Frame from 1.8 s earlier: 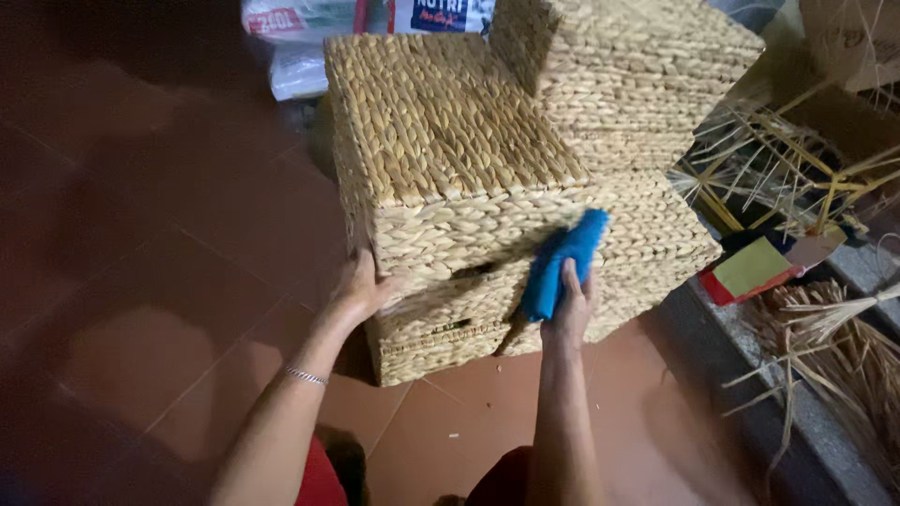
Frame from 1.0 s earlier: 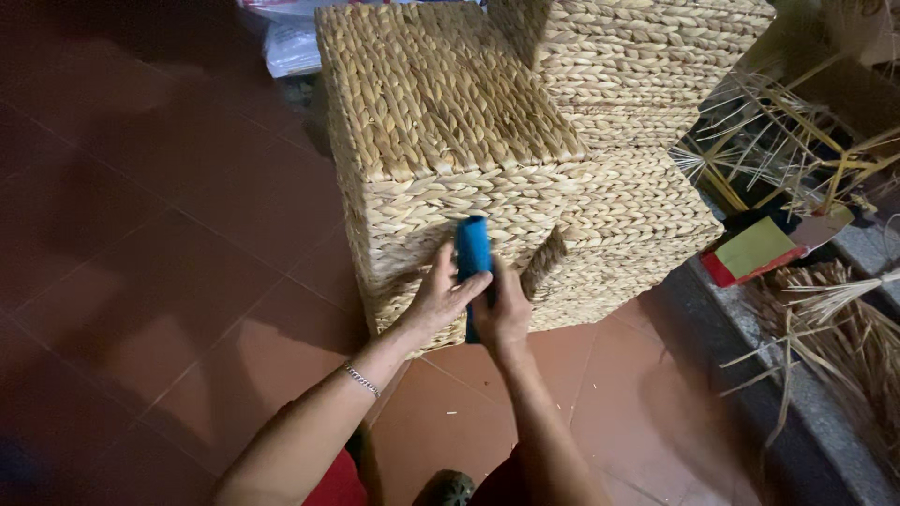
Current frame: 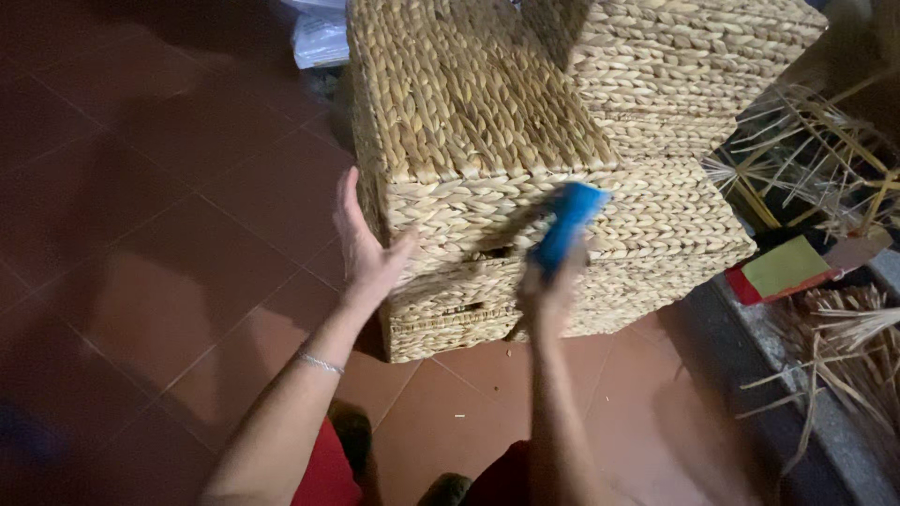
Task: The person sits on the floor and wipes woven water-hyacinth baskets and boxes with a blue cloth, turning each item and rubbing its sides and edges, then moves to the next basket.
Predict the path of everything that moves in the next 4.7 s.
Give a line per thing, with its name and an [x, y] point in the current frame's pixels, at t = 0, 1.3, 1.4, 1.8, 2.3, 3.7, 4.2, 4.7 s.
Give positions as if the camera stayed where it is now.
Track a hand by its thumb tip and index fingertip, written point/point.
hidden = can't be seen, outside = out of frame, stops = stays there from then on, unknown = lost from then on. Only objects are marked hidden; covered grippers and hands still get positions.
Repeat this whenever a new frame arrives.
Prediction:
blue cloth: [565, 229] [562, 256] [506, 253] [497, 256] [596, 171] [623, 204] [588, 276] [632, 281]
left hand: [415, 231]/[356, 177] [413, 259]/[377, 207] [411, 258]/[376, 204] [401, 258]/[372, 215] [419, 262]/[378, 209] [425, 259]/[388, 218] [414, 263]/[387, 237] [399, 266]/[358, 213]
right hand: [528, 256]/[575, 229] [541, 272]/[568, 257] [497, 274]/[515, 252] [499, 276]/[516, 250] [585, 201]/[619, 176] [622, 215]/[649, 205] [593, 283]/[615, 264] [629, 291]/[653, 283]

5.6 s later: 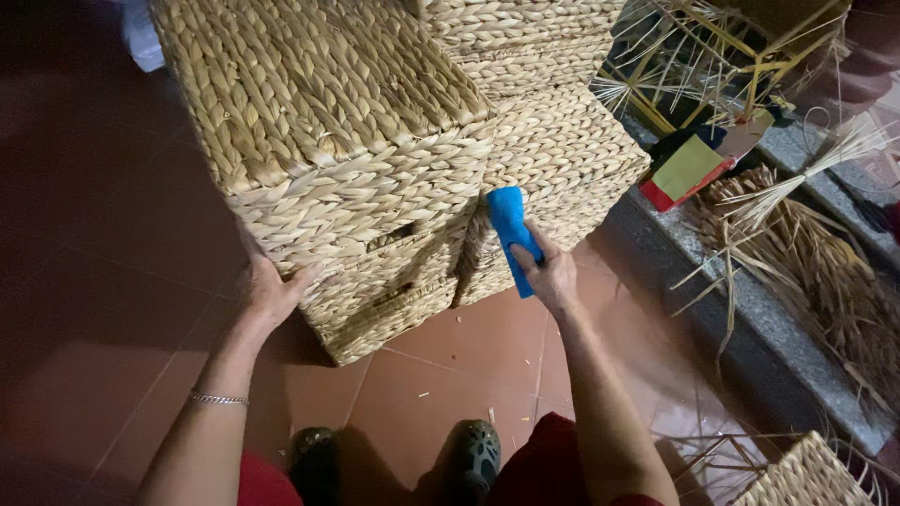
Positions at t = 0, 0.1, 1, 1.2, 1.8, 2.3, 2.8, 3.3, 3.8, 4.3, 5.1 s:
blue cloth: [516, 239] [530, 231] [386, 288] [471, 254] [330, 351] [490, 267] [363, 348] [418, 318] [439, 314] [349, 368] [300, 399]
left hand: [317, 268]/[240, 217] [317, 267]/[242, 217] [329, 263]/[258, 208] [335, 274]/[276, 222] [329, 275]/[294, 240] [337, 282]/[317, 271] [333, 289]/[314, 277] stops
right hand: [524, 249]/[539, 223] [535, 246]/[551, 223] [400, 301]/[400, 272] [475, 255]/[482, 236] [347, 348]/[352, 318] [484, 268]/[498, 263] [363, 349]/[372, 343] [407, 321]/[422, 312] [431, 313]/[438, 320] [351, 374]/[356, 352] [323, 400]/[317, 374]

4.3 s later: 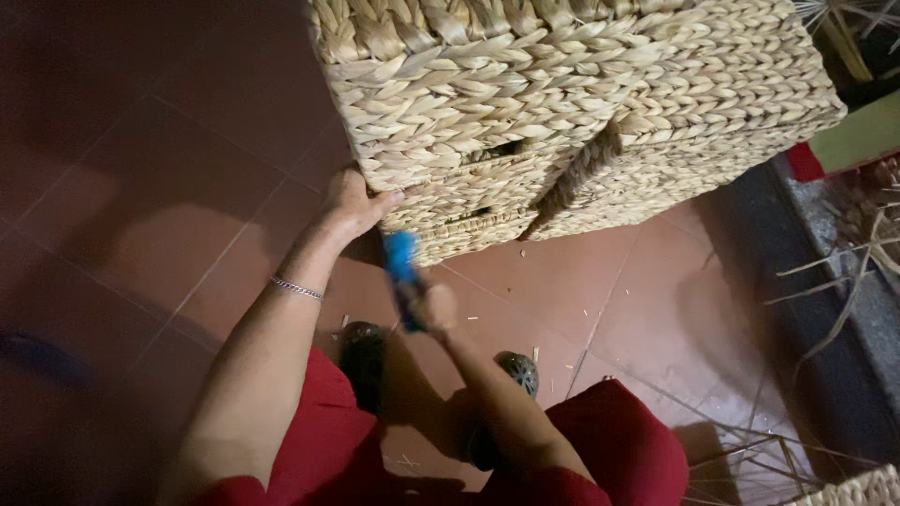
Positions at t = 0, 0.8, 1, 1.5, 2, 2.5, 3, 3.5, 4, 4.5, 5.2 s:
blue cloth: [404, 275] [355, 295] [410, 249] [431, 225] [612, 185] [409, 183] [621, 100] [606, 109] [397, 165] [563, 133] [630, 141]
left hand: [400, 197]/[384, 175] [401, 197]/[382, 173] [401, 197]/[383, 174] [407, 171]/[398, 163] [407, 161]/[398, 159] [416, 159]/[390, 136] [423, 162]/[408, 150] [423, 162]/[391, 146] [408, 172]/[397, 148] [419, 179]/[407, 153] [425, 169]/[403, 144]
right hand: [405, 282]/[413, 261] [376, 300]/[374, 275] [421, 265]/[421, 242] [433, 246]/[438, 223] [598, 192]/[611, 178] [428, 205]/[436, 161] [613, 113]/[628, 100] [604, 116]/[608, 99] [414, 199]/[418, 152] [549, 147]/[564, 125] [628, 149]/[647, 133]

